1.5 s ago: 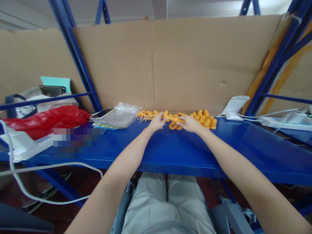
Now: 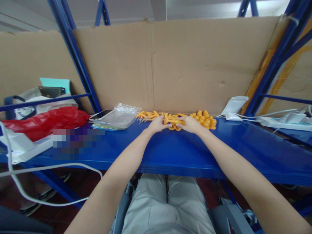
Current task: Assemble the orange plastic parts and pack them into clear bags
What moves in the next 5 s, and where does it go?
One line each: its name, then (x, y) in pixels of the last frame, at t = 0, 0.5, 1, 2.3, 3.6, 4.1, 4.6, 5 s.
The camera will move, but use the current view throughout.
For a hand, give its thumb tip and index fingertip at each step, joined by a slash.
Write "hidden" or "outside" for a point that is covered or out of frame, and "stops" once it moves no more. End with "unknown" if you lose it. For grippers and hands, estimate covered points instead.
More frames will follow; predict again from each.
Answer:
left hand: (171, 126)/(166, 122) (168, 122)/(165, 114) (172, 128)/(175, 126) (172, 124)/(174, 121) (171, 129)/(173, 124) (169, 126)/(171, 125) stops
right hand: (177, 124)/(175, 121) (180, 121)/(177, 117) (177, 121)/(178, 117) (174, 125)/(171, 126) (175, 126)/(171, 127) (180, 124)/(178, 126) (179, 127)/(174, 127) (179, 126)/(176, 128)

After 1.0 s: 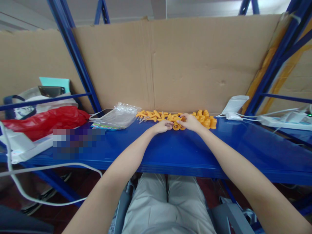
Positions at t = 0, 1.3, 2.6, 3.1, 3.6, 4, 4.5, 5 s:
right hand: (178, 121)/(178, 117) (174, 125)/(171, 125) (175, 125)/(171, 127) (181, 123)/(178, 125) (179, 126)/(174, 127) (180, 126)/(176, 128) (178, 127)/(174, 128) (178, 126)/(179, 132)

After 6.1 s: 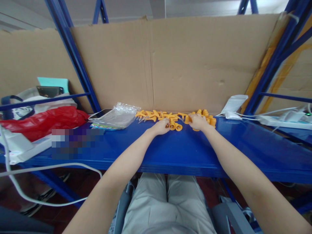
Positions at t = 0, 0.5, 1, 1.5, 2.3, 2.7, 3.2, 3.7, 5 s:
orange plastic cone cap: (187, 120) (187, 121) (185, 124) (184, 122) (189, 111) stops
thin orange plastic tube: hidden hidden hidden hidden hidden hidden (183, 115) (176, 110) (161, 110)
left hand: (169, 128)/(168, 128) (169, 128)/(169, 128) (169, 128)/(169, 129) (169, 128)/(169, 129) (172, 122)/(172, 121) (177, 120)/(182, 117) (180, 119)/(182, 119) (174, 108)/(175, 105) (180, 116)/(182, 114)
right hand: (190, 121)/(187, 116) (189, 120)/(187, 119) (185, 120)/(183, 118) (183, 125)/(184, 122) (189, 114)/(190, 110) stops

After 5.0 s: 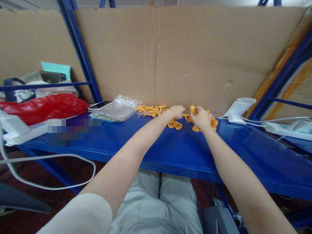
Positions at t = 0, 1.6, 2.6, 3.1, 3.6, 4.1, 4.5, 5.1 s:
orange plastic cone cap: (193, 110) (195, 105) (191, 109) (182, 118) (186, 119) (187, 116) (183, 119) (183, 119)
thin orange plastic tube: (186, 115) hidden (159, 120) (161, 124) (167, 122) (167, 121) (170, 120) (170, 121)
right hand: (192, 113)/(193, 110) (193, 108)/(195, 105) (189, 111)/(190, 109) (182, 120)/(182, 118) (188, 121)/(187, 118) (187, 118)/(188, 116) (182, 121)/(183, 119) (183, 121)/(184, 117)

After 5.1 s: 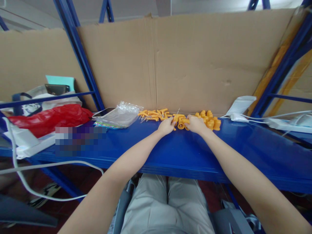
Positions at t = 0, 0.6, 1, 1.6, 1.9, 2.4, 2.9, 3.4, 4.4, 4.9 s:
orange plastic cone cap: (186, 121) (187, 121) (188, 119) (188, 116) (187, 118) (184, 118) (181, 119) (179, 117) (179, 119) (179, 120)
thin orange plastic tube: (174, 124) (171, 122) (173, 122) (171, 123) (172, 122) (172, 121) (174, 121) (170, 119) stops
left hand: (174, 122)/(174, 123) (172, 121)/(172, 122) (173, 123)/(174, 124) (169, 125)/(170, 126) (169, 125)/(170, 125) (169, 124)/(171, 124) (170, 124)/(173, 122) (166, 121)/(169, 119) stops
right hand: (186, 123)/(187, 119) (186, 122)/(187, 119) (188, 121)/(189, 119) (192, 118)/(186, 114) (193, 119)/(187, 116) (187, 120)/(181, 117) (186, 120)/(179, 117) (183, 121)/(179, 114) (180, 119)/(181, 120) (179, 120)/(181, 121)

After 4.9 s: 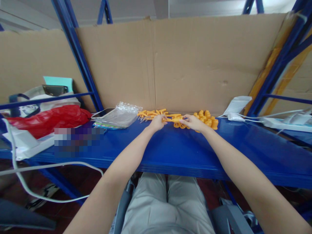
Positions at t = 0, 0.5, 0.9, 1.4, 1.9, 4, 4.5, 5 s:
right hand: (178, 120)/(180, 121) (179, 122)/(180, 118) (178, 120)/(180, 121) (178, 117)/(181, 123) (179, 118)/(181, 123) (186, 124)/(181, 124) unknown

